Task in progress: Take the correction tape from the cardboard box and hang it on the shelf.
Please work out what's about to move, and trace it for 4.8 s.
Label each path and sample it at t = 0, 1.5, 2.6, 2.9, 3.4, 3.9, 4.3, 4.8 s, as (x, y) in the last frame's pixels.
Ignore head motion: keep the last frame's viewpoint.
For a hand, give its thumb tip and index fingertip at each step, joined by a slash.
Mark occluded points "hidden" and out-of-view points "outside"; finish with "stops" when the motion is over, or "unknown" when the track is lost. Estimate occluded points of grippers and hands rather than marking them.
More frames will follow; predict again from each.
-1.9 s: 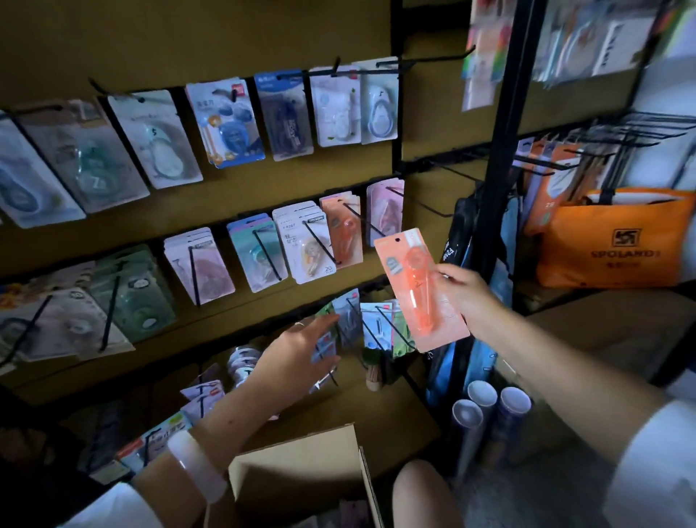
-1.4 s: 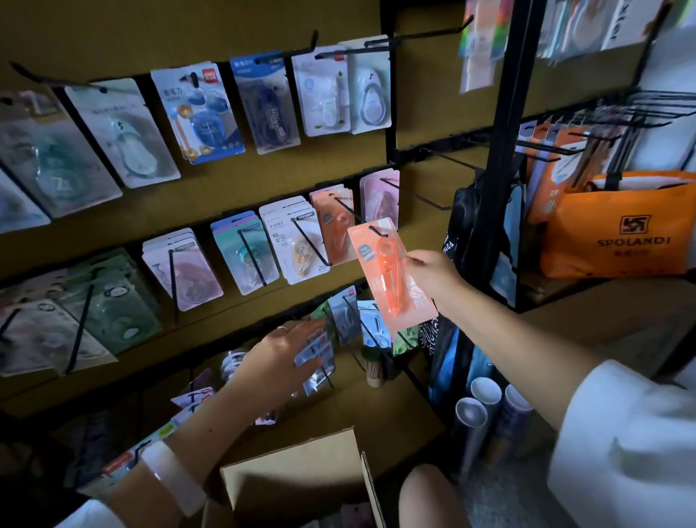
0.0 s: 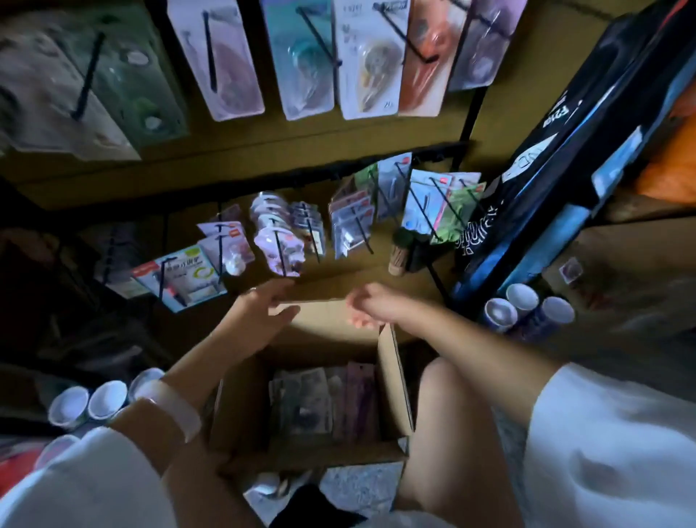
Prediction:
purple correction tape pack: (367, 401) (368, 411) (324, 331) (302, 384) (233, 323) (297, 200) (512, 140) (529, 117)
purple correction tape pack: (351, 403) hidden (284, 349) (258, 350) (226, 379) (262, 279) (355, 189) (371, 190)
left hand: (295, 308)/(293, 281) (283, 375)/(280, 354) (281, 332)/(265, 292) (242, 307)/(284, 333) (232, 320)/(245, 342) (272, 242)/(291, 254) (354, 186)/(375, 180) (369, 187)/(386, 184)
right hand: (352, 301)/(345, 309) (368, 404)/(366, 395) (331, 311)/(331, 308) (318, 359)/(309, 344) (293, 228)/(294, 197) (352, 194)/(340, 203) (537, 130)/(524, 153) (548, 110)/(547, 141)

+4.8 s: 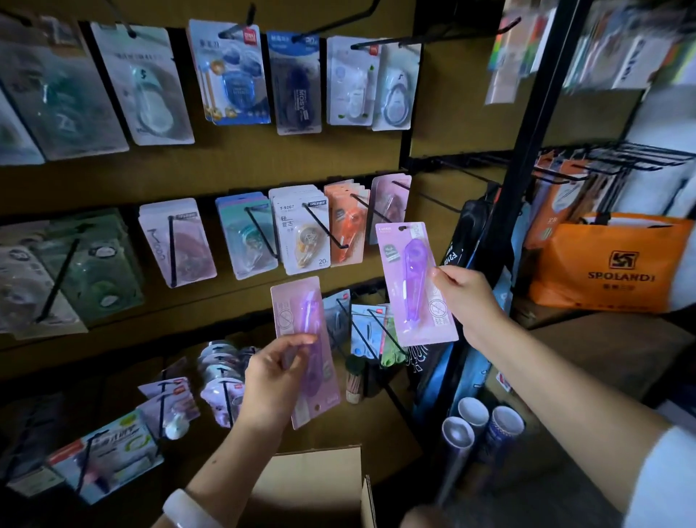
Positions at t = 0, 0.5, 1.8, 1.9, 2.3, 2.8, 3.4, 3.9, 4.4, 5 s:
purple correction tape pack: (415, 283) (356, 242) (354, 231) stops
purple correction tape pack: (307, 351) (285, 350) (313, 331) (310, 334) (308, 390) (394, 312) (411, 287) (395, 260) (359, 237) (344, 270)
left hand: (307, 344)/(320, 341) (282, 342)/(295, 339) (312, 362)/(307, 350) (290, 357)/(285, 351) (257, 335)/(261, 326) (301, 353)/(287, 322) (302, 385)/(300, 353) (301, 387)/(297, 354) (262, 381)/(262, 349) (244, 520)/(237, 490)
right hand: (432, 270)/(437, 292) (369, 234)/(380, 250) (334, 321)/(333, 306) (342, 328)/(338, 314) (365, 336)/(352, 350) (406, 314)/(390, 310) (418, 280)/(417, 299) (405, 254)/(409, 273) (366, 244)/(370, 255) (304, 501)/(301, 511)

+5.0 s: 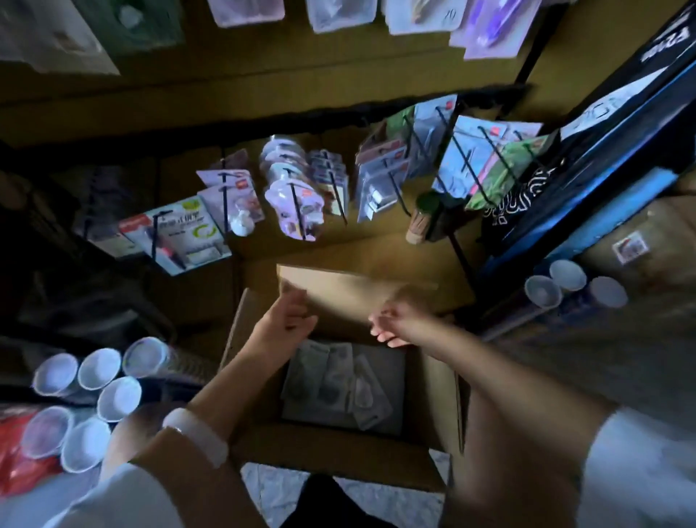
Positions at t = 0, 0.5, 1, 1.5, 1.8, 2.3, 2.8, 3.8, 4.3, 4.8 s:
mint green correction tape pack: hidden (295, 383) (295, 383) (295, 383) (295, 383) hidden hidden (324, 382) (348, 276) (284, 114)
blue correction tape on white card: hidden (333, 388) (333, 388) (324, 403) (323, 403) (320, 344) (242, 332) (258, 329) (230, 296) (102, 275)
beige correction tape on white card: (370, 396) (370, 396) (366, 395) (353, 414) (355, 417) (350, 386) (250, 387) (268, 384) (235, 375) (145, 378)
pink correction tape on white card: hidden (332, 354) (332, 354) (320, 363) (316, 361) (317, 302) (264, 292) (274, 286) (254, 231) (61, 154)
left hand: (315, 319)/(308, 293) (313, 342)/(307, 319) (291, 344)/(294, 321) (283, 347)/(285, 321) (278, 349)/(282, 323) (307, 337)/(319, 332) (256, 328)/(254, 320) (270, 321)/(273, 320) (232, 289)/(254, 293) (111, 264)/(161, 256)
right hand: (372, 317)/(368, 324) (354, 369)/(375, 366) (356, 374)/(370, 364) (318, 387)/(330, 368) (321, 385)/(327, 382) (333, 341)/(323, 335) (327, 357)/(317, 369) (330, 383)/(322, 382) (370, 274)/(359, 271) (364, 125)/(339, 124)

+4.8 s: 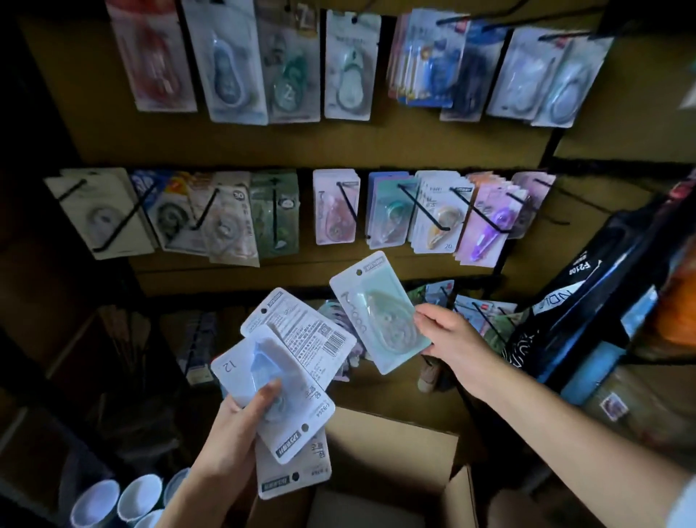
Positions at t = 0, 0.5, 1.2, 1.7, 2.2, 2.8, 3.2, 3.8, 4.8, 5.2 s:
mint green correction tape pack: (381, 312) (365, 309) (382, 287) (352, 232) (340, 216) stops
blue correction tape on white card: (272, 392) (253, 374) (283, 321) (279, 323) (266, 336) (297, 371) (323, 362) (379, 382) (420, 308) (522, 277)
beige correction tape on white card: (293, 463) (268, 452) (292, 392) (283, 390) (278, 401) (308, 436) (307, 419) (310, 413) (404, 379) (426, 349)
pink correction tape on white card: (304, 332) (282, 318) (321, 278) (316, 279) (313, 341) hidden hidden hidden hidden hidden
left hand: (283, 385)/(299, 383) (266, 369)/(278, 375) (295, 312)/(300, 317) (288, 312)/(292, 313) (277, 327)/(284, 327) (305, 365)/(310, 358) (292, 352)/(300, 347) (311, 355)/(326, 367) (378, 301)/(401, 314) (416, 314)/(425, 308)
right hand: (414, 315)/(400, 314) (397, 310)/(387, 304) (418, 292)/(410, 290) (384, 240)/(376, 253) (373, 267)/(368, 266) (318, 367)/(323, 364) (353, 349)/(354, 355) (360, 304)/(366, 310) (436, 284)/(438, 303) (542, 260)/(532, 271)

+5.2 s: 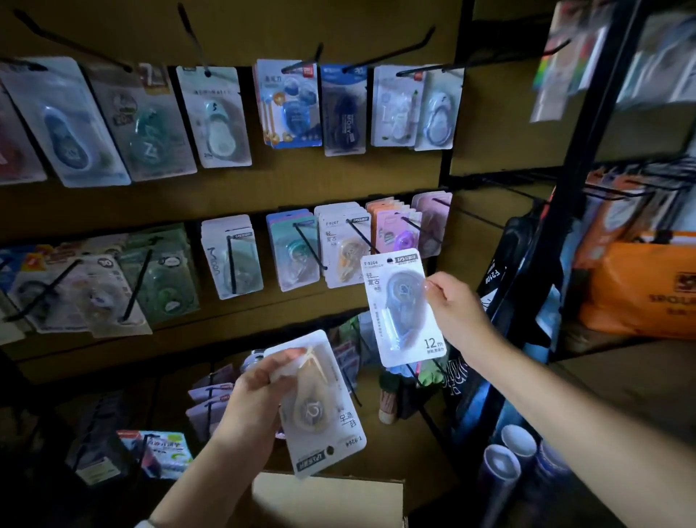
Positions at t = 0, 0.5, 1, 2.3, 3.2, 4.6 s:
blue correction tape on white card: (402, 307) (392, 295) (347, 251) (348, 252) (348, 252) hidden
beige correction tape on white card: (314, 404) (309, 408) (287, 418) (305, 425) (411, 306) (350, 255)
left hand: (300, 366)/(311, 356) (290, 382)/(302, 368) (271, 391)/(277, 392) (279, 414)/(280, 441) (309, 387)/(316, 358) (265, 404)/(273, 372)
right hand: (427, 283)/(420, 296) (412, 273)/(419, 291) (373, 240)/(371, 253) (282, 358)/(260, 358) (430, 285)/(424, 302) (366, 277)/(369, 287)

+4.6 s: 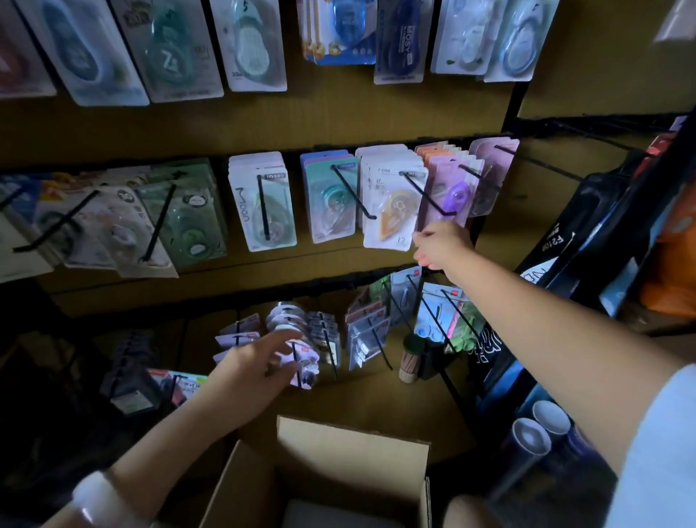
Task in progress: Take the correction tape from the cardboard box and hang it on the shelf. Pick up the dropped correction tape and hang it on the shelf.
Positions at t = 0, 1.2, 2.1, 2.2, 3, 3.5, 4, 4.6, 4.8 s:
pink correction tape on white card: hidden (311, 453) (311, 453) (311, 453) (311, 453) (311, 453) (307, 470) (310, 464) (310, 464)
open cardboard box: (332, 484) outside outside outside outside stops
left hand: (296, 362)/(305, 329) (264, 498)/(263, 484) outside/(434, 525) outside (284, 511)/(284, 488) (275, 507)/(277, 473) (288, 483)/(285, 455) (284, 489)/(275, 466) (281, 498)/(273, 474)
right hand: (411, 232)/(412, 245) (447, 461)/(452, 469) (574, 457)/(580, 446) (479, 465)/(475, 435) (326, 511)/(328, 498) (319, 504)/(315, 473) (316, 524)/(306, 480) (323, 518)/(305, 483) (321, 525)/(307, 479)

